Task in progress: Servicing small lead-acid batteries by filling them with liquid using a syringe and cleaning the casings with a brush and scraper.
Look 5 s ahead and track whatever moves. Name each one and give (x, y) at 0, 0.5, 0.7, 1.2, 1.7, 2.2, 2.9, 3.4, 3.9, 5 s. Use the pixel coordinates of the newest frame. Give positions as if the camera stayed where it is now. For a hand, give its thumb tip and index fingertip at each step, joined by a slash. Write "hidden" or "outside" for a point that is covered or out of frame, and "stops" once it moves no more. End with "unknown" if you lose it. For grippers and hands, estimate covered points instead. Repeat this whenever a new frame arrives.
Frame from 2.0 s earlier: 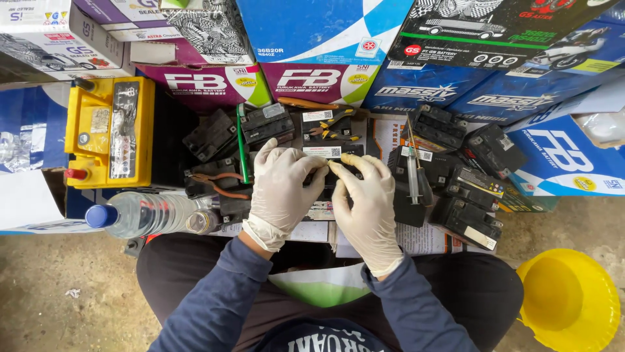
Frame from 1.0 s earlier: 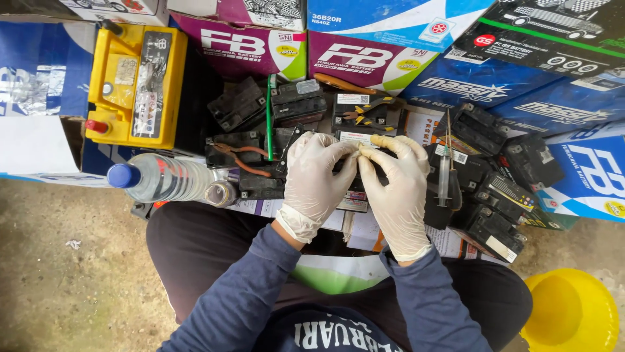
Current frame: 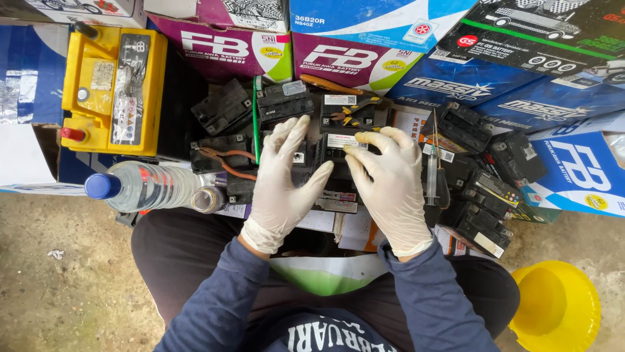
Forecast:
left hand: (329, 162)/(305, 119) (288, 175)/(274, 143) (288, 174)/(280, 147) (293, 164)/(292, 154) (292, 157)/(291, 156) (292, 155)/(291, 155) (362, 164)/(361, 163) (357, 163)/(357, 160) (358, 163)/(357, 140) (260, 136)/(289, 95)
right hand: (346, 153)/(348, 151) (348, 157)/(344, 147) (347, 162)/(347, 145) (349, 166)/(342, 157) (361, 173)/(362, 150) (383, 189)/(391, 170) (382, 179)/(378, 164) (371, 173)/(366, 160) (369, 166)/(373, 155) (307, 219)/(312, 199)

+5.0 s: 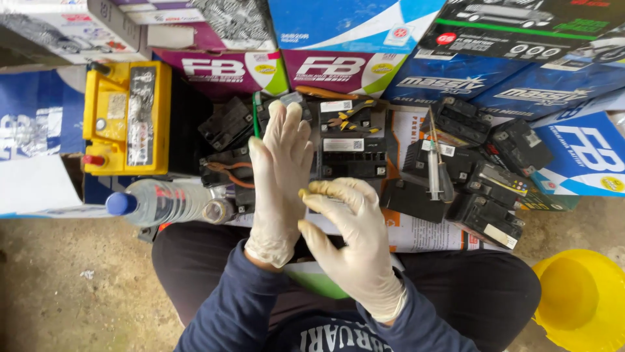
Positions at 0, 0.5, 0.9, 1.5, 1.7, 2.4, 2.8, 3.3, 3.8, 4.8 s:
left hand: (250, 144)/(277, 105) (315, 113)/(254, 73) (324, 126)/(266, 76) (241, 130)/(300, 102) (223, 156)/(300, 110) (229, 198)/(334, 150) (269, 222)/(341, 171) (278, 190)/(260, 130) (313, 198)/(251, 142) (283, 174)/(300, 171)
right hand: (301, 218)/(305, 198) (283, 214)/(279, 198) (270, 252)/(266, 257) (300, 228)/(293, 213) (282, 213)/(276, 187) (275, 211)/(267, 196) (275, 219)/(269, 220) (295, 225)/(287, 224) (323, 206)/(321, 194) (365, 168)/(359, 156)

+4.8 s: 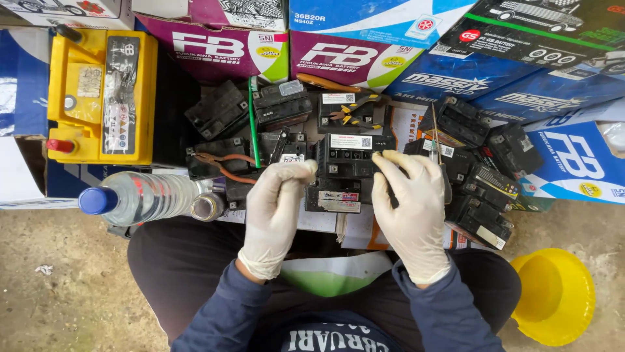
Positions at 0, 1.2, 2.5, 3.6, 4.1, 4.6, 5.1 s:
left hand: (291, 174)/(311, 173) (342, 167)/(331, 131) (288, 147)/(292, 136) (366, 156)/(370, 156) (377, 156)/(382, 155) (375, 153)/(379, 138) (346, 138)/(351, 125)
right hand: (378, 171)/(373, 158) (360, 152)/(359, 146) (376, 171)/(379, 152) (402, 178)/(407, 160) (396, 177)/(403, 158) (391, 174)/(394, 155) (388, 173)/(373, 158)

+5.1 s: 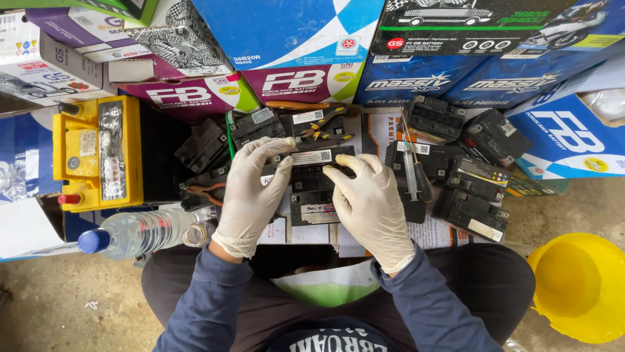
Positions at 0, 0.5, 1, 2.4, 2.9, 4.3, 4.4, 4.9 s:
left hand: (290, 157)/(294, 144) (272, 178)/(276, 166) (276, 170)/(279, 165) (340, 167)/(345, 163) (340, 163)/(338, 148) (280, 176)/(279, 170) stops
right hand: (343, 182)/(324, 170) (341, 183)/(326, 171) (347, 182)/(335, 161) (372, 187)/(371, 167) (355, 176)/(349, 160) (336, 164)/(337, 162) (336, 166)/(336, 162) (341, 176)/(332, 164)

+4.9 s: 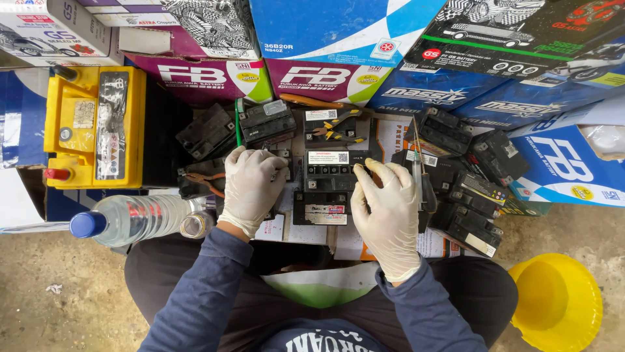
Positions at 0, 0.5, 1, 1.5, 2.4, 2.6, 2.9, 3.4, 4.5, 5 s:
left hand: (286, 170)/(284, 166) (276, 172)/(275, 170) (310, 176)/(308, 173) (364, 174)/(363, 171) (367, 174)/(369, 162) (367, 171)/(368, 154) (373, 172)/(372, 151) (374, 174)/(372, 149) (311, 166)/(307, 138) (311, 165)/(306, 136)
right hand: (360, 181)/(354, 168) (360, 196)/(353, 169) (364, 193)/(351, 168) (387, 202)/(395, 169) (391, 198)/(399, 170) (390, 197)/(395, 170) (386, 193)/(389, 168) (383, 184)/(378, 166) (367, 171)/(368, 166) (364, 170)/(367, 165)

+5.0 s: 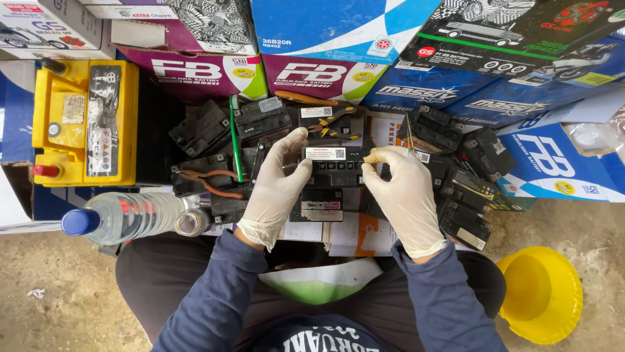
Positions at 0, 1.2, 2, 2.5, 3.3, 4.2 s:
small black battery with white QR label: (335, 166) (336, 166) (336, 166) (349, 169) (336, 167) (337, 167)
black plastic battery cover strip: (257, 164) (263, 153) (270, 152) (345, 168) (335, 167) (337, 167)
left hand: (312, 162)/(307, 132) (262, 168)/(266, 149) (253, 161)/(269, 137) (344, 177)/(372, 154) (313, 161)/(301, 123) (314, 168)/(315, 151)
right hand: (365, 166)/(367, 161) (370, 176)/(362, 165) (383, 189)/(377, 164) (376, 171)/(371, 162) (361, 165)/(366, 139) (360, 179)/(366, 165)

